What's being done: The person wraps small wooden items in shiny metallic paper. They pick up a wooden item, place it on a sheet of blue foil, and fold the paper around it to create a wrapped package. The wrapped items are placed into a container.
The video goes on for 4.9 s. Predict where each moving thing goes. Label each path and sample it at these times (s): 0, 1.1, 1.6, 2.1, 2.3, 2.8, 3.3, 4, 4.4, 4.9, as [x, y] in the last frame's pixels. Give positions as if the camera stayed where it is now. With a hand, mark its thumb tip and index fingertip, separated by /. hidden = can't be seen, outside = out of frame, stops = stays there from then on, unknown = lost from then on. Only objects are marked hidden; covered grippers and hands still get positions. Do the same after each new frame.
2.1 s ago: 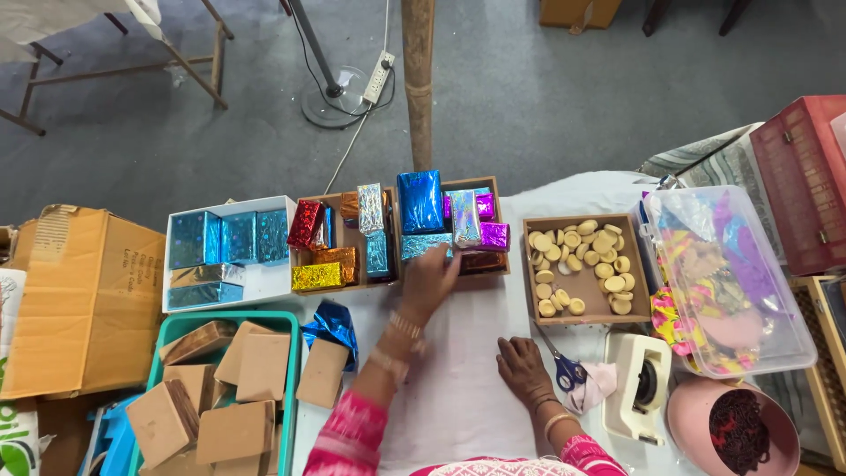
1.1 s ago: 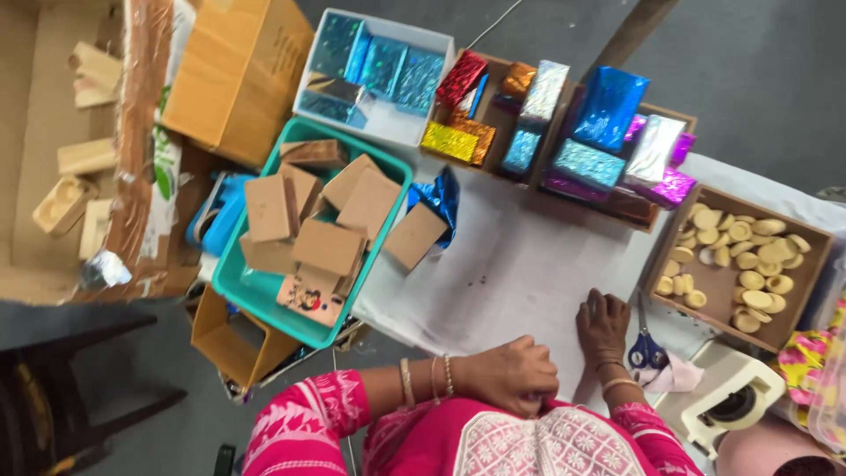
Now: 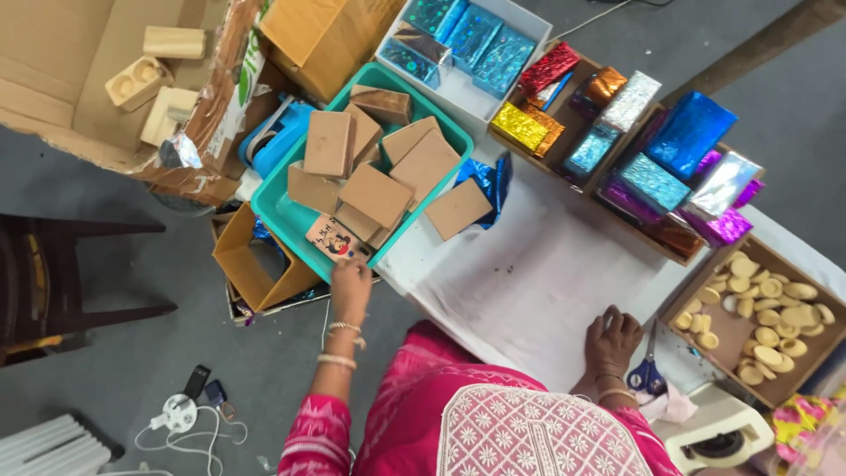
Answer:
phone with pink cartoon case: [336, 242] hidden hidden [319, 255] [320, 259] [325, 253] [329, 248] [329, 252] stops
right hand: [597, 320]/[610, 307] [663, 400]/[675, 390] [760, 435]/[778, 433] [758, 421]/[776, 418] [752, 404]/[766, 400] [753, 416]/[771, 415] [760, 414]/[773, 416] [764, 421]/[776, 419] [767, 421]/[781, 417] [773, 418]/[793, 422]

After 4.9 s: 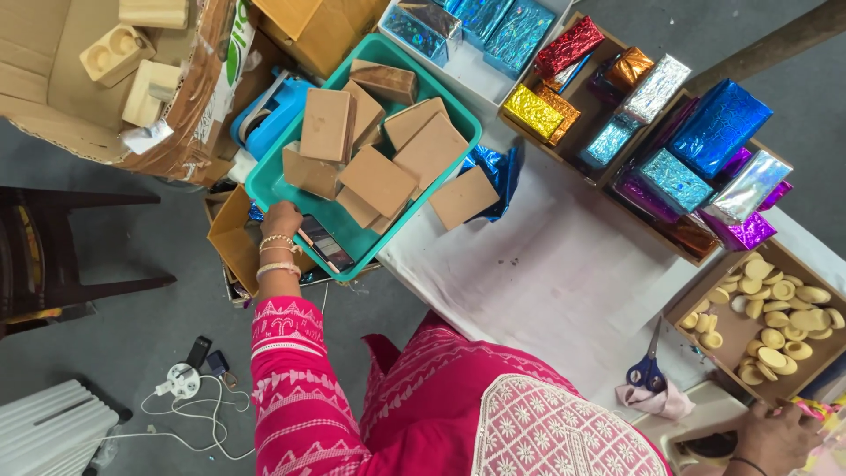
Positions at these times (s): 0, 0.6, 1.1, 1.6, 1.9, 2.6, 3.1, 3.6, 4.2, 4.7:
phone with pink cartoon case: [322, 245] [328, 243] [328, 246] [334, 236] [340, 237] stops
flat brown block: [326, 126] [326, 126] [326, 126] [326, 126] [326, 126] [326, 126] [326, 126] [321, 115] [332, 118] [361, 106]
flat brown block: [309, 173] [309, 173] [309, 173] [309, 173] [309, 173] [309, 173] [309, 173] [309, 173] [308, 168] [288, 165]
left hand: [297, 213]/[297, 213] [299, 223]/[304, 217] [296, 222]/[310, 213] [307, 202]/[301, 205] [311, 199]/[309, 211] [313, 197]/[308, 198] [317, 196]/[314, 199] [311, 191]/[315, 191] [308, 178]/[300, 191] [281, 182]/[273, 188]
right hand: [761, 411]/[779, 415] [767, 412]/[780, 413] [761, 412]/[779, 414] [757, 407]/[778, 414] [754, 406]/[777, 414] [741, 334]/[744, 329] [398, 126]/[394, 114] [336, 162]/[323, 120] [340, 145]/[351, 100] [386, 106]/[394, 85]

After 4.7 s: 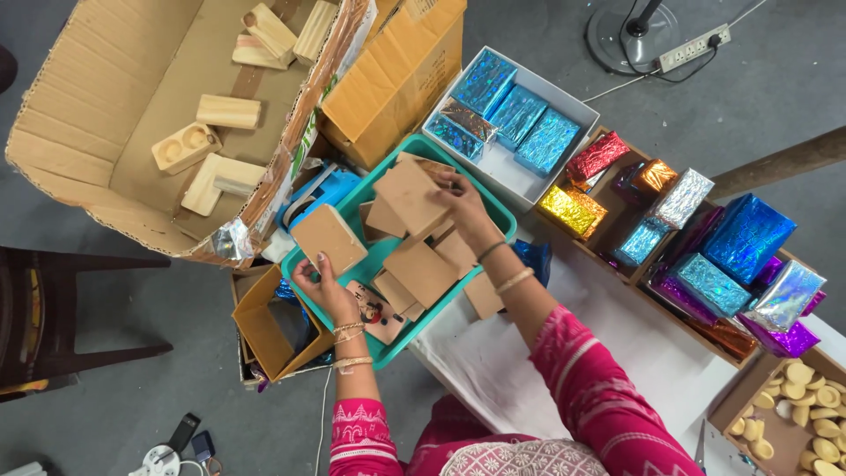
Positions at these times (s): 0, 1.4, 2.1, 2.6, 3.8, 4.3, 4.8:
flat brown block: [485, 295] [485, 295] [485, 295] [488, 287] [516, 329] stops
flat brown block: [411, 197] [393, 207] stops
flat brown block: [329, 239] [418, 269] [415, 265] [398, 273] stops
flat brown block: [434, 169] [453, 206] [441, 223] stops
left hand: [321, 256]/[311, 260] [438, 299]/[412, 263] [449, 301]/[441, 283] [489, 313]/[493, 302] unknown
right hand: [432, 196]/[440, 175] [473, 212]/[480, 194] [517, 254]/[529, 251] [635, 417]/[643, 414] outside outside outside

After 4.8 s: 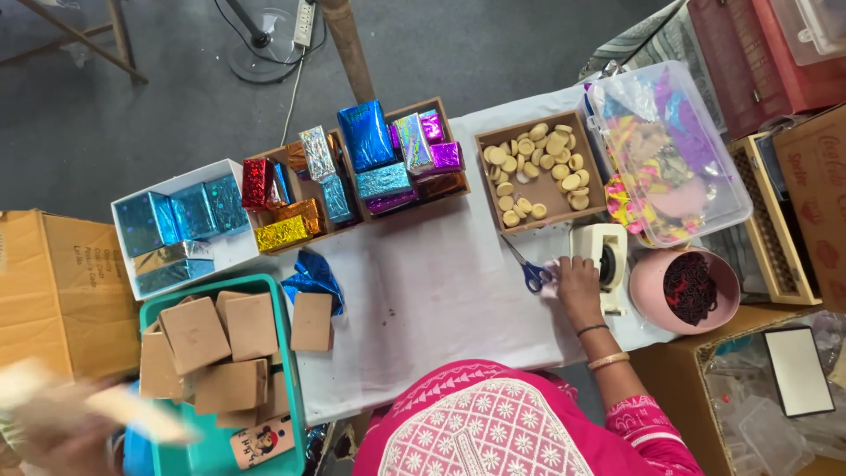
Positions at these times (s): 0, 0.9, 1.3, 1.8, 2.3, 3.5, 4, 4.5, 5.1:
pale pink cloth: [555, 279] [436, 291] [443, 292] [445, 265] [444, 294] [475, 267] [519, 258] stops
wooden two-hole box with swivel lid: [112, 407] [426, 285] [422, 285] [424, 281] [420, 267] [435, 282] [426, 277] [420, 273] [418, 259]
left hand: [164, 391]/[167, 379] [412, 273]/[428, 259] [410, 274]/[420, 257] [411, 268]/[426, 258] [404, 257]/[436, 263] [413, 282]/[412, 277] [405, 275]/[399, 269] [393, 268]/[377, 258] [422, 285]/[407, 257]
right hand: [560, 275]/[560, 264] [436, 297]/[432, 276] [449, 283]/[442, 274] [456, 267]/[451, 253] [444, 312]/[434, 285] [475, 245]/[474, 246] [496, 278]/[497, 250] [450, 281]/[443, 255] [442, 279]/[442, 246]

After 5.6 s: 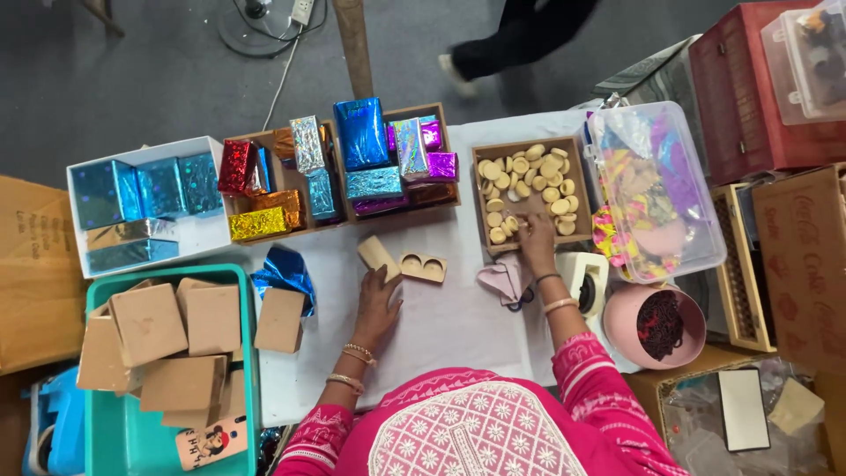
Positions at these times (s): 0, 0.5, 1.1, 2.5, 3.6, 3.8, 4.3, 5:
pale pink cloth: [504, 278] [504, 278] [504, 278] [452, 312] [528, 254] [504, 294] [461, 322] [488, 285]
small round wooden cup: hidden hidden [502, 233] [425, 299] [413, 263] stops
small round wooden cup: hidden hidden hidden [519, 228] [520, 227] [474, 261] [444, 308] [436, 269]
left hand: [400, 302]/[401, 276] [406, 299]/[408, 287] [424, 300]/[423, 281] [432, 303]/[423, 289] [412, 281]/[413, 266] [446, 296]/[438, 268] [451, 319]/[437, 304] [436, 282]/[431, 261]
right hand: [517, 225]/[517, 215] [520, 230]/[528, 212] [495, 239]/[505, 230] [448, 304]/[446, 297] [518, 222]/[526, 225] [485, 257]/[480, 257] [445, 304]/[448, 297] [492, 284]/[488, 273]

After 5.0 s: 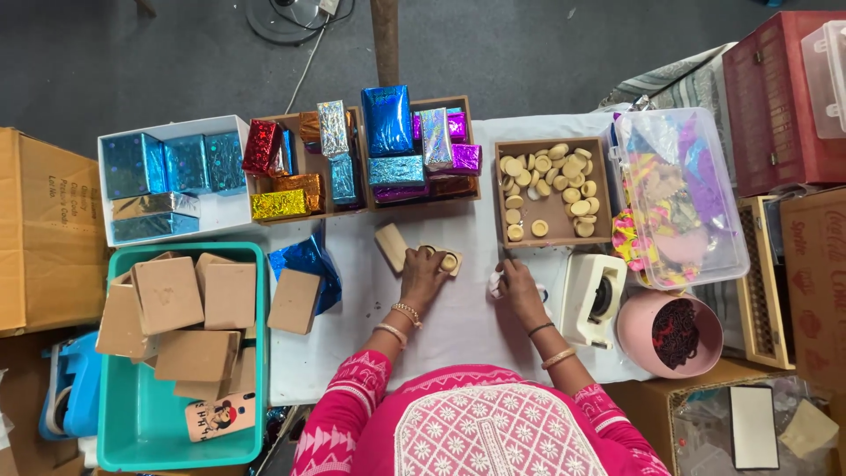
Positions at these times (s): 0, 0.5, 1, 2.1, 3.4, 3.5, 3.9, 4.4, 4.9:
wooden two-hole box with swivel lid: [419, 255] [423, 258] [435, 261] stops
blue foil sheet: [305, 260] [305, 260] [305, 260] [305, 260] [339, 263] [341, 262] [360, 269] [393, 295] [398, 294]
flat brown block: [293, 300] [293, 300] [293, 300] [293, 300] [290, 285] [288, 282] [283, 287] stops
left hand: [448, 275]/[444, 253] [416, 265]/[378, 245] [423, 272]/[413, 238] [379, 291]/[372, 275] [313, 302]/[290, 287] [313, 300]/[290, 284] [317, 298]/[304, 277] [372, 283]/[368, 275] [359, 277]/[357, 272]
right hand: [503, 280]/[500, 269] [455, 285]/[464, 253] [448, 283]/[456, 251] [450, 280]/[454, 245] [365, 268]/[365, 253] [372, 271]/[371, 256] [398, 272]/[393, 263] [413, 289]/[410, 261] [438, 284]/[430, 275]

